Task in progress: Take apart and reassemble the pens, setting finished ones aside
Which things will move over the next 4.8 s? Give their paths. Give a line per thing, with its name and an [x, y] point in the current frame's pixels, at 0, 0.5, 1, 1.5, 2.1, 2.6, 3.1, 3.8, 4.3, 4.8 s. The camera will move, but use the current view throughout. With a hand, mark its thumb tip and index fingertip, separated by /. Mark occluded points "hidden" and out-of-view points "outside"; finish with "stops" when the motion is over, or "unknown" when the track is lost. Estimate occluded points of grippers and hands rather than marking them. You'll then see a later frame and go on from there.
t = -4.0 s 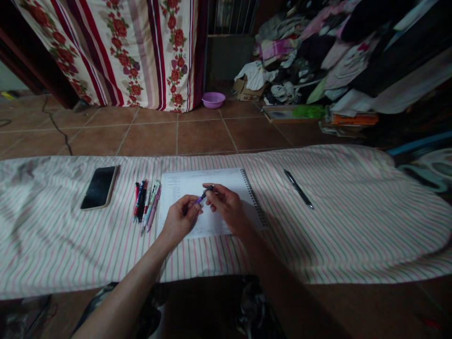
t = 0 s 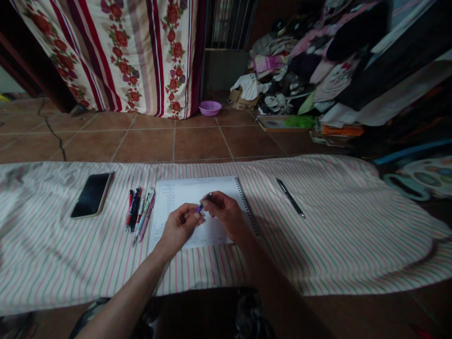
right hand: [203, 203]/[204, 202] [205, 202]/[200, 192] [202, 205]/[202, 202] [205, 203]/[200, 196] [204, 204]/[200, 195] [202, 204]/[202, 203] [204, 204]/[199, 199] [204, 202]/[198, 196] [201, 205]/[200, 202] [203, 202]/[199, 194]

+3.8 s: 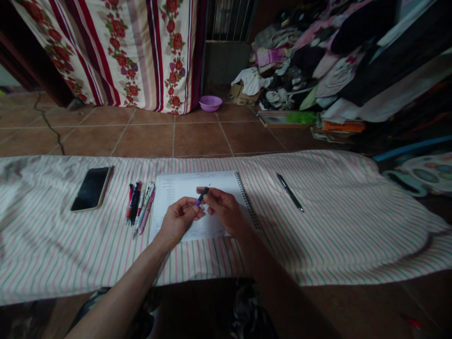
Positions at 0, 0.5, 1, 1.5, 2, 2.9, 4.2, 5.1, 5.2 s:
right hand: [204, 196]/[198, 190] [201, 198]/[200, 196] [204, 196]/[199, 188] [202, 196]/[203, 196] [205, 196]/[199, 189] [204, 195]/[198, 191] [201, 195]/[200, 195] [203, 196]/[200, 190] [211, 192]/[208, 186]

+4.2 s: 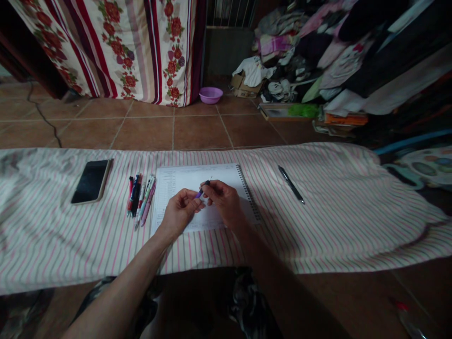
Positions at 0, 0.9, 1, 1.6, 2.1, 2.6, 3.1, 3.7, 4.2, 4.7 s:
right hand: [203, 187]/[201, 186] [204, 188]/[201, 182] [212, 184]/[209, 178] [234, 190]/[229, 185] [229, 192]/[225, 189] [225, 190]/[223, 189] [221, 181]/[218, 183] [216, 184]/[214, 185] [209, 187]/[206, 186] [207, 188]/[203, 184]

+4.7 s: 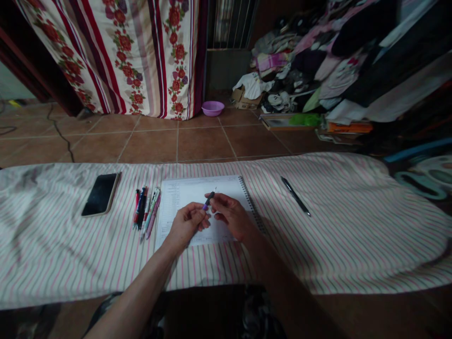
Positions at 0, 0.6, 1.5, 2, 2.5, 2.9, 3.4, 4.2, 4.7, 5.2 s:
left hand: [209, 209]/[208, 210] [209, 211]/[208, 213] [208, 213]/[209, 215] [208, 213]/[208, 216] [207, 213]/[207, 216] [208, 213]/[206, 218] [205, 213]/[206, 217] [208, 214]/[207, 218] [208, 213]/[207, 216] [208, 214]/[205, 222]

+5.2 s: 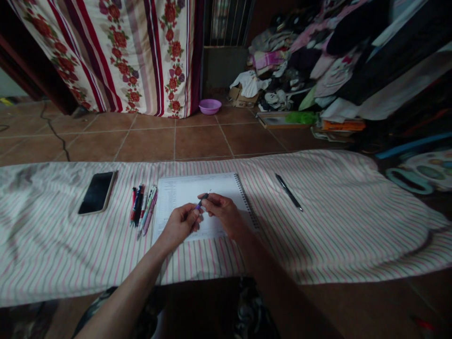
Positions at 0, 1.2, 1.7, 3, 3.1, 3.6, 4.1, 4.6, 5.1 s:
left hand: [204, 210]/[201, 218] [202, 208]/[203, 213] [198, 210]/[199, 214] [194, 212]/[195, 211] stops
right hand: [202, 202]/[198, 199] [204, 201]/[200, 198] [200, 202]/[196, 198] [215, 196]/[212, 194] [215, 196]/[212, 195] [213, 199]/[210, 196] stops

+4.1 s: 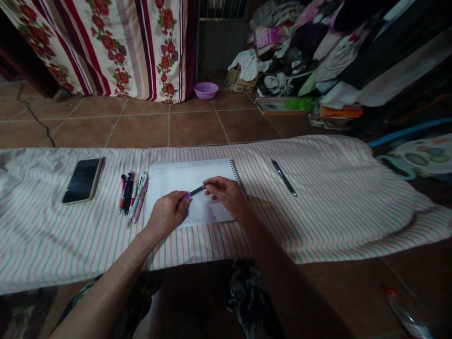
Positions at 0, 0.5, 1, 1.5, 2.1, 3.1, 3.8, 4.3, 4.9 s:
right hand: [206, 186]/[204, 184] [206, 188]/[203, 184] [206, 188]/[204, 185] [204, 187]/[204, 189] [203, 184]/[206, 194] [204, 185]/[205, 188] [205, 182]/[201, 180] [202, 180]/[200, 180] [193, 181]/[191, 179]

